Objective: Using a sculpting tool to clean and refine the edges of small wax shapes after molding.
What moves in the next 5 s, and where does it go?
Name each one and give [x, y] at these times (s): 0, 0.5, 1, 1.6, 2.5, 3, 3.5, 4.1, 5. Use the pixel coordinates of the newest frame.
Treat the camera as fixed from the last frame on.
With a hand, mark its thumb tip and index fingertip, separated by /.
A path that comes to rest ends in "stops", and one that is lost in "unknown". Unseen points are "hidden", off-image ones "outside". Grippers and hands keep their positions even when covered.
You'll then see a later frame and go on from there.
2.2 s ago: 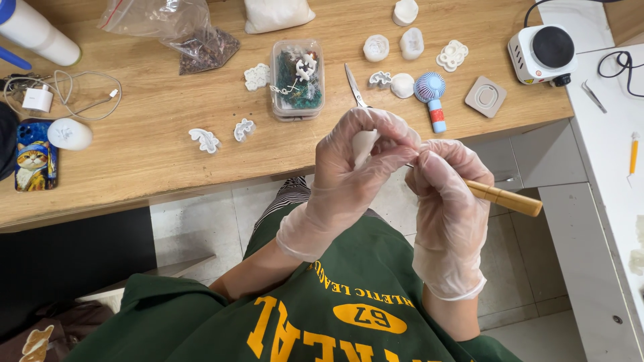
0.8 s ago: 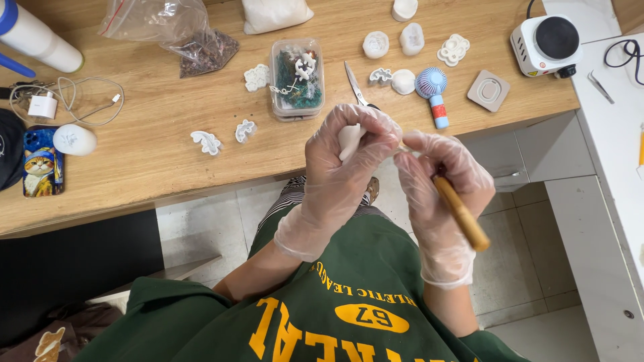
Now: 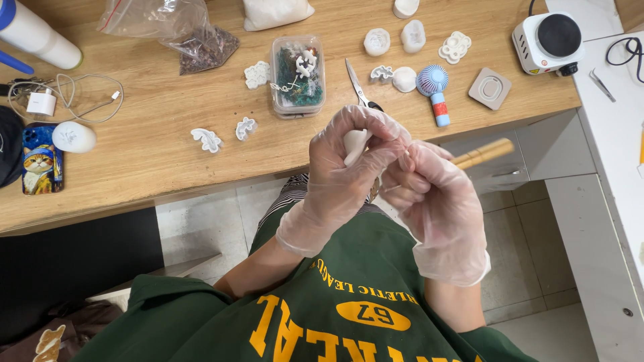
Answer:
wooden-handled needle sculpting tool: [458, 163] [443, 155] [462, 180] [460, 174] [463, 182] [479, 174] [476, 177] [502, 178] [510, 205]
white dolphin-like wax shape: [354, 144] [367, 148] [354, 130] [357, 137] [396, 136] [413, 141] [404, 131] [388, 132] [396, 137]
left hand: [400, 150]/[386, 142] [408, 160]/[397, 150] [392, 140]/[382, 128] [397, 145]/[383, 137] [389, 147]/[408, 105] [406, 151]/[398, 142] [389, 137]/[397, 124] [373, 117]/[409, 118] [381, 125]/[412, 124]
right hand: [423, 152]/[414, 165] [420, 159]/[416, 170] [403, 156]/[402, 145] [410, 151]/[405, 150] [412, 139]/[417, 135] [427, 138]/[429, 135] [421, 142]/[428, 131] [538, 191]/[471, 145] [486, 170]/[476, 182]

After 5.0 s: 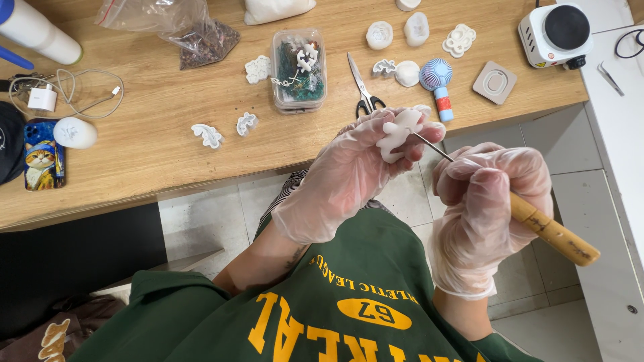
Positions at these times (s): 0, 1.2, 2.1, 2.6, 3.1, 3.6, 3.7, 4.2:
wooden-handled needle sculpting tool: [515, 205] [502, 208] [517, 209] [504, 203] [494, 199] [502, 156] [510, 133] outside
white dolphin-like wax shape: [397, 134] [405, 138] [409, 138] [410, 136] [405, 135] [402, 122] [405, 108] [522, 7]
left hand: [382, 122]/[415, 121] [390, 125]/[422, 122] [396, 127]/[426, 122] [396, 122]/[428, 117] [392, 120]/[423, 114] [387, 108]/[410, 100] [390, 97]/[414, 85] outside
right hand: [490, 169]/[480, 181] [477, 168]/[470, 187] [494, 163]/[486, 186] [481, 156]/[473, 180] [473, 153]/[468, 181] [472, 130]/[475, 134] [471, 115]/[486, 112] [640, 65]/[623, 74]

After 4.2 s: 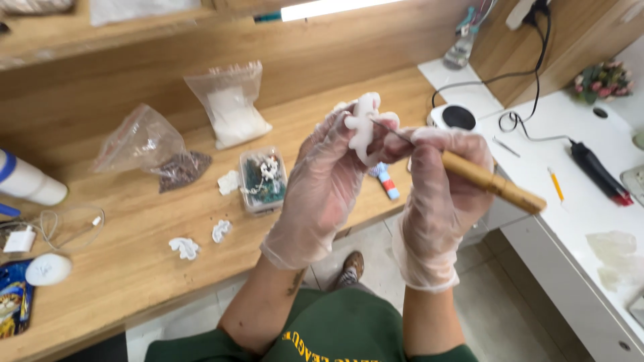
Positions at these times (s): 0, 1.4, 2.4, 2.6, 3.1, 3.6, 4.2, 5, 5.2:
wooden-handled needle sculpting tool: [459, 166] [474, 207] [472, 154] [470, 153] [469, 149] [470, 151] [473, 153] [494, 188] [492, 205]
white dolphin-like wax shape: [363, 127] [376, 146] [420, 158] [421, 159] [423, 159] [426, 159] [428, 160] [369, 153] [368, 158]
left hand: [341, 123]/[366, 105] [356, 145]/[375, 123] [416, 178]/[406, 151] [422, 183]/[408, 151] [421, 179]/[410, 150] [423, 179]/[414, 151] [425, 179]/[415, 152] [340, 142]/[382, 129] [340, 144]/[381, 134]
right hand: [420, 147]/[420, 152] [424, 166]/[432, 170] [457, 152]/[446, 152] [457, 151]/[447, 155] [457, 149]/[449, 143] [458, 150]/[451, 145] [459, 150]/[449, 153] [446, 156]/[447, 170] [433, 166]/[444, 174]

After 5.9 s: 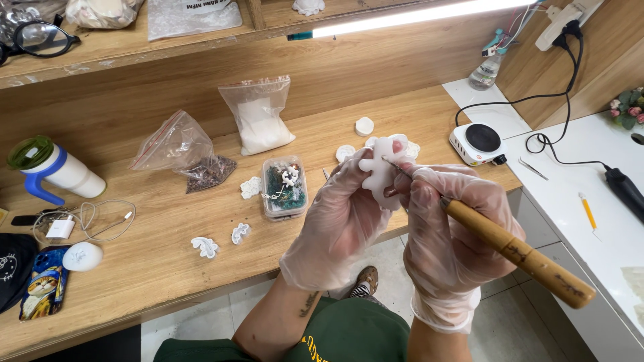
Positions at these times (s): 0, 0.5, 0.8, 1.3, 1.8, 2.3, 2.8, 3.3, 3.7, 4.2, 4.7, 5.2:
wooden-handled needle sculpting tool: [481, 226] [479, 212] [480, 207] [467, 170] [463, 170] [464, 171] [482, 184] [509, 203] [496, 185] [491, 179] [498, 189] [454, 227]
white dolphin-like wax shape: [380, 171] [379, 174] [378, 174] [426, 183] [425, 184] [427, 183] [418, 182] [403, 181] [407, 182] [407, 187] [408, 187] [392, 213]
left hand: [356, 158]/[393, 143] [360, 161]/[380, 155] [365, 167]/[392, 165] [419, 199]/[408, 176] [416, 201]/[410, 177] [419, 199]/[411, 177] [411, 198]/[406, 168] [400, 192]/[391, 177] [404, 197]/[397, 179] [408, 199]/[395, 179] [406, 202]/[404, 177] [390, 198]/[399, 190]
right hand: [423, 174]/[434, 185] [415, 179]/[423, 188] [425, 178]/[432, 185] [459, 177]/[443, 166] [456, 177]/[442, 169] [454, 179]/[439, 166] [472, 175]/[453, 177] [466, 184]/[467, 195] [469, 173]/[463, 182] [470, 172]/[461, 178] [458, 177]/[453, 189] [414, 197]/[423, 177]

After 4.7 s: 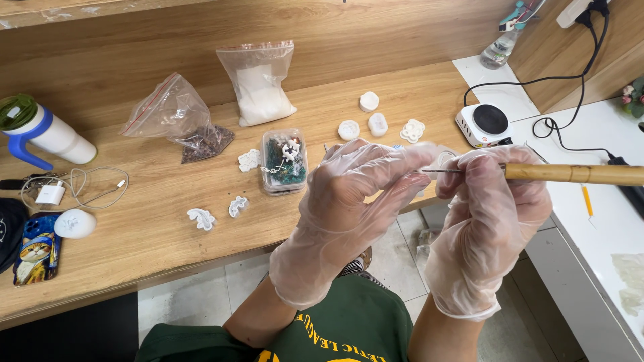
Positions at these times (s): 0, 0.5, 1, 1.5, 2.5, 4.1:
wooden-handled needle sculpting tool: [533, 172] [481, 211] [456, 209] [461, 207] [444, 220] [428, 204]
white dolphin-like wax shape: [433, 166] [410, 193] [398, 220] [399, 220] [363, 199] [345, 191]
left hand: [428, 182]/[430, 155] [409, 177]/[419, 169] [403, 198]/[412, 208] [407, 198]/[415, 203] [372, 215]/[380, 181] [349, 201]/[353, 173]
right hand: [488, 158]/[480, 170] [439, 177]/[450, 156] [408, 188]/[411, 175] [413, 178]/[415, 188] [403, 191]/[410, 190] [393, 169]/[392, 166]

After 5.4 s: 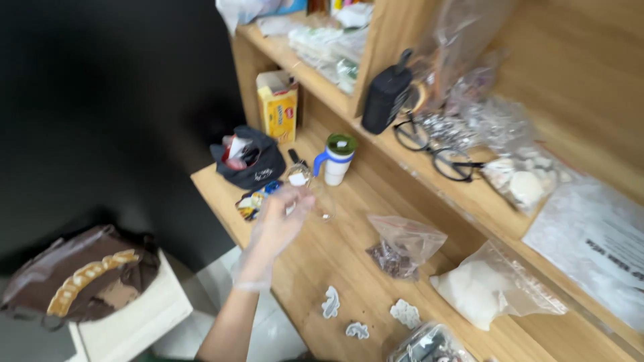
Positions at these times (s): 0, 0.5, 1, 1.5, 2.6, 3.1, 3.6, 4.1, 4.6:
wooden-handled needle sculpting tool: hidden hidden hidden outside [393, 324] outside outside outside outside
white dolphin-like wax shape: hidden hidden hidden outside [358, 337] outside outside outside outside
smartphone in blue cat-print case: [256, 201] [270, 187] [268, 190] [308, 198] [344, 239] [378, 260] [393, 275] stops
left hand: [306, 201]/[305, 202] [263, 206]/[261, 178] [259, 192]/[272, 194] [297, 223]/[316, 199] [336, 243]/[354, 244] [361, 261]/[390, 267] [385, 284]/[391, 261] stops

